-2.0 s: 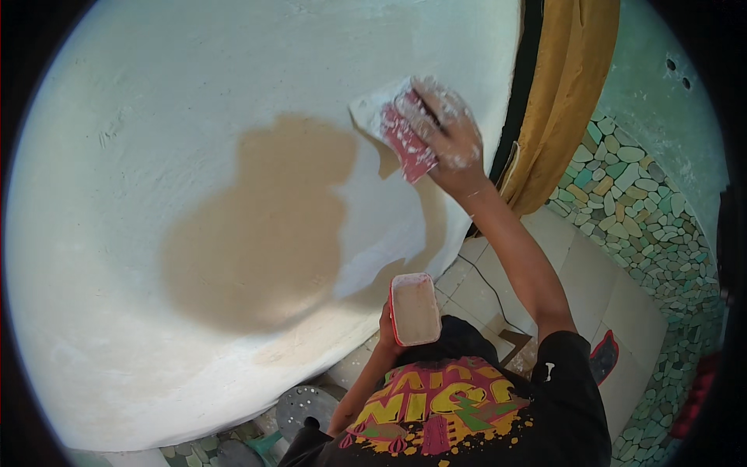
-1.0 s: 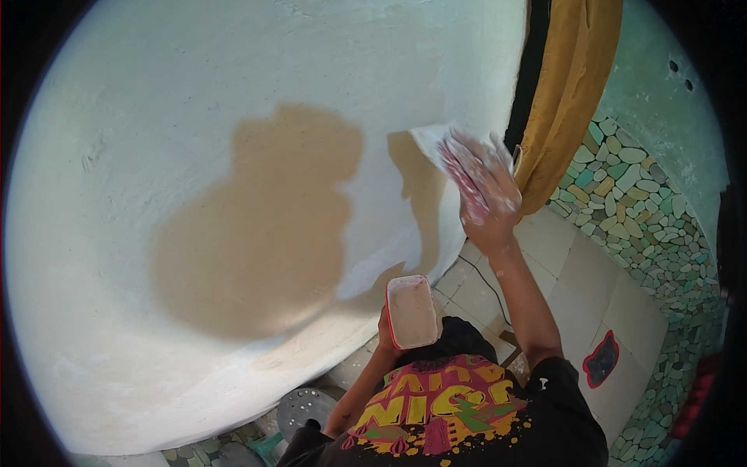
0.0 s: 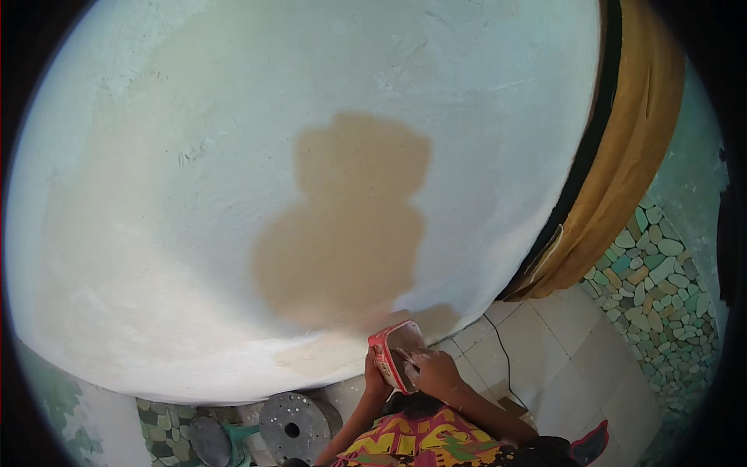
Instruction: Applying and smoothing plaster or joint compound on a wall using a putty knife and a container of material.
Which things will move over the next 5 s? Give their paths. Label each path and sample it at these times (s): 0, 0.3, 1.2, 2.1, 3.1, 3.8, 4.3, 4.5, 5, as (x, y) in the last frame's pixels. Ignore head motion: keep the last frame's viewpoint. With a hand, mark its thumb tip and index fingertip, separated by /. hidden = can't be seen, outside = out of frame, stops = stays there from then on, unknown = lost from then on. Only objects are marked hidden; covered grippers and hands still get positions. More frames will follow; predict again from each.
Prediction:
red plastic putty scraper: (409, 358) (403, 365) (420, 410) (361, 388) (371, 375) (353, 385) (399, 401) (419, 389) (443, 265)
red rectangular plaster container: (397, 355) (395, 359) (386, 343) (368, 358) (373, 351) (379, 348) (371, 357) (368, 360) (373, 368)
left hand: (368, 347)/(389, 336) (365, 353)/(385, 343) (354, 322)/(384, 312) (327, 334)/(361, 327) (333, 335)/(363, 322) (332, 330)/(366, 318) (332, 338)/(362, 326) (327, 341)/(357, 333) (342, 346)/(368, 338)
right hand: (406, 366)/(410, 358) (403, 373)/(413, 373) (413, 421)/(422, 409) (353, 399)/(360, 381) (363, 387)/(372, 368) (347, 394)/(352, 376) (378, 405)/(394, 397) (399, 407)/(425, 388) (403, 256)/(419, 219)

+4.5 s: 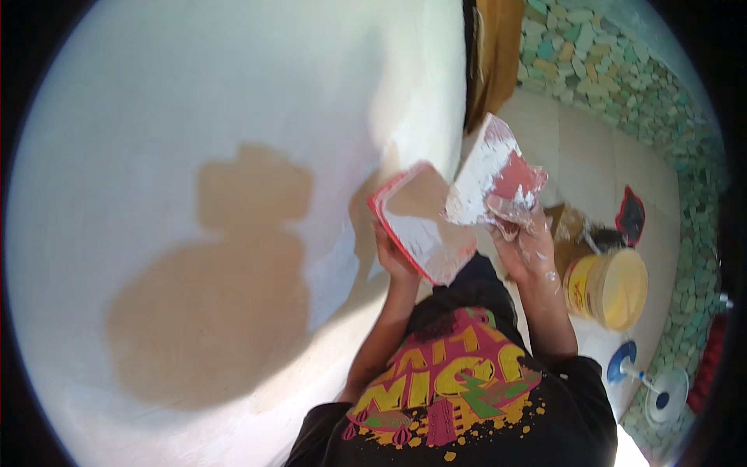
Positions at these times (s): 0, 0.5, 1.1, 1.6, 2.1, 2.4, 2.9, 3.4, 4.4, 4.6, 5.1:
red plastic putty scraper: (496, 177) outside (249, 64) (277, 105) (229, 105) (252, 140) (259, 110) (258, 37) (256, 60) (262, 119) (273, 100)
red rectangular plaster container: (421, 222) (427, 239) (440, 233) (450, 228) (453, 227) (456, 228) (458, 227) (460, 227) stops
left hand: (370, 237)/(390, 205) (385, 241)/(401, 217) unknown
right hand: (496, 208)/(499, 176) outside (286, 71)/(253, 38) (320, 83)/(274, 71) (266, 88)/(225, 85) (282, 124)/(238, 125) (287, 94)/(251, 94) (289, 59)/(242, 12) (286, 50)/(239, 39) (293, 109)/(249, 104) (317, 78)/(262, 72)

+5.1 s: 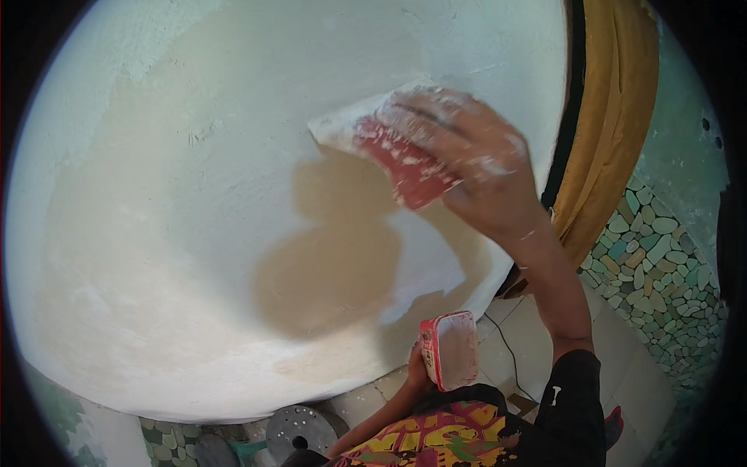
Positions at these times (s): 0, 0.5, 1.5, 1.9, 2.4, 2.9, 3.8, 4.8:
red plastic putty scraper: (388, 142) (363, 126) (386, 142) (372, 145) (398, 111) (391, 157) (341, 100) outside
right hand: (432, 153)/(399, 114) (401, 134)/(377, 99) (406, 152)/(397, 111) (393, 156)/(380, 114) (450, 126)/(414, 85) (416, 155)/(394, 127) (381, 98)/(369, 49) outside

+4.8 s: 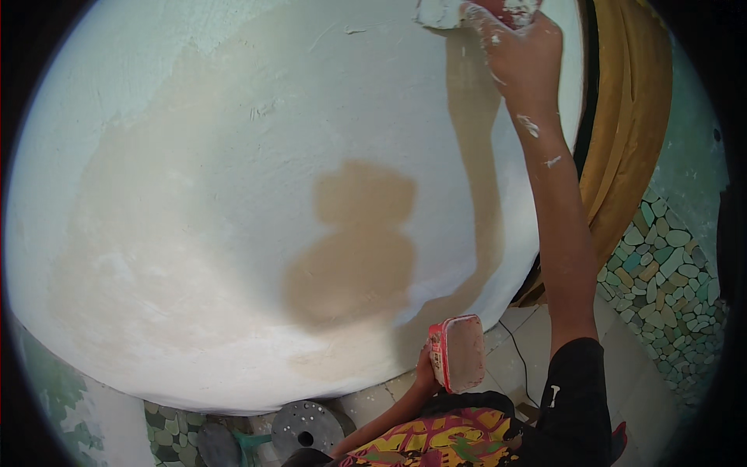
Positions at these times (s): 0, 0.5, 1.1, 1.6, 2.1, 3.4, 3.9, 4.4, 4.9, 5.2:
red plastic putty scraper: (476, 9) (404, 106) (386, 46) (412, 69) (400, 56) (312, 184) (364, 125) (380, 93) (297, 25) (304, 119)
right hand: (470, 3)/(463, 1) (440, 95)/(413, 62) (408, 78)/(372, 34) (413, 99)/(385, 58) (420, 80)/(389, 35) (322, 193)/(308, 162) (368, 133)/(356, 107) (402, 112)/(389, 62) (313, 51)/(313, 12) (302, 142)/(323, 124)

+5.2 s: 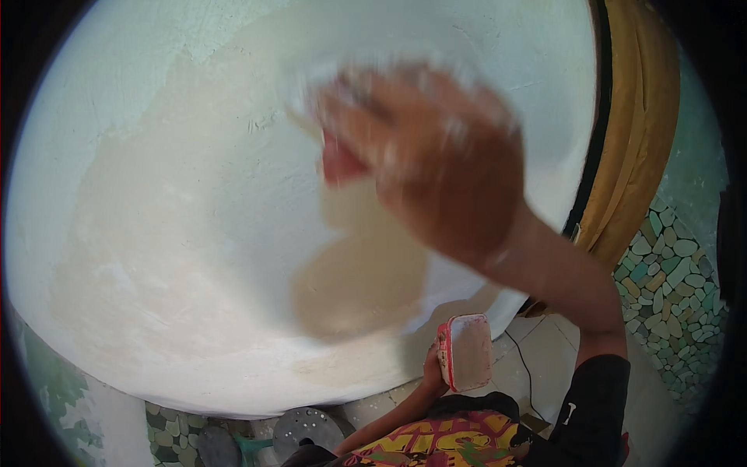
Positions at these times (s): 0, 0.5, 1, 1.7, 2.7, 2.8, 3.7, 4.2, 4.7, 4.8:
red plastic putty scraper: (338, 123) (335, 171) (306, 121) (492, 41) (517, 331) (509, 348) (454, 349) (459, 343) (467, 345) (460, 341)
red rectangular plaster container: (465, 353) (473, 355) (468, 352) (460, 352) (456, 352) (454, 351) (446, 343) (442, 342) (428, 348) (424, 345)
left hand: (443, 336)/(470, 327) (440, 338)/(460, 333) (442, 337)/(465, 328) (431, 341)/(451, 333) (422, 328)/(449, 318) (421, 328)/(449, 318) (414, 335)/(435, 320) (410, 333)/(433, 320) (400, 341)/(417, 326) (398, 343)/(414, 328)
right hand: (336, 142)/(355, 128) (343, 191)/(326, 166) (310, 143)/(314, 123) (488, 75)/(475, 30) (521, 337)/(526, 320) (510, 353)/(511, 339) (461, 359)/(451, 332) (457, 353)/(453, 342) (471, 355)/(468, 345) (464, 355)/(462, 345)

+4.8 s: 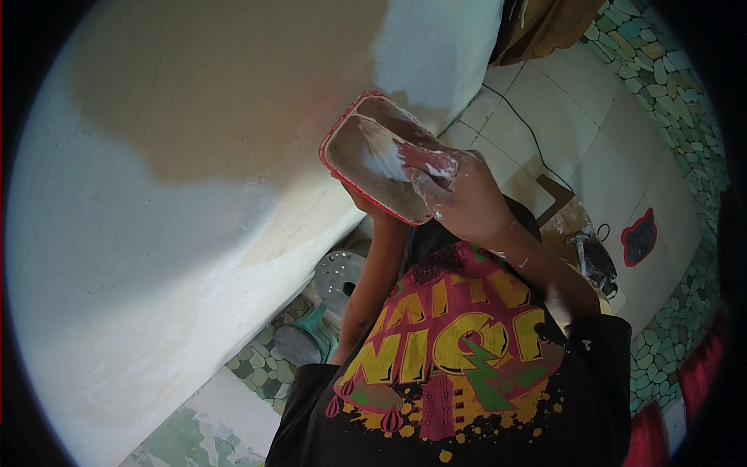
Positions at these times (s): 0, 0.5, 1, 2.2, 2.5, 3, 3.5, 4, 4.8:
red plastic putty scraper: (405, 153) (383, 188) (406, 182) (437, 160) (469, 128) outside hidden hidden hidden
red rectangular plaster container: (378, 158) (383, 158) (389, 156) (387, 160) (379, 159) (388, 187) (388, 188) (388, 185) (390, 182)
left hand: (344, 173)/(355, 143) (351, 181)/(350, 152) (352, 179)/(351, 152) (342, 198)/(353, 153) (348, 181)/(343, 145) (347, 198)/(366, 165) (347, 201)/(368, 164) (349, 196)/(371, 159) (346, 192)/(372, 157)
right hand: (419, 173)/(411, 156) (405, 203)/(393, 183) (425, 206)/(407, 179) (439, 187)/(435, 159) (468, 166)/(461, 129) (477, 4)/outside unknown

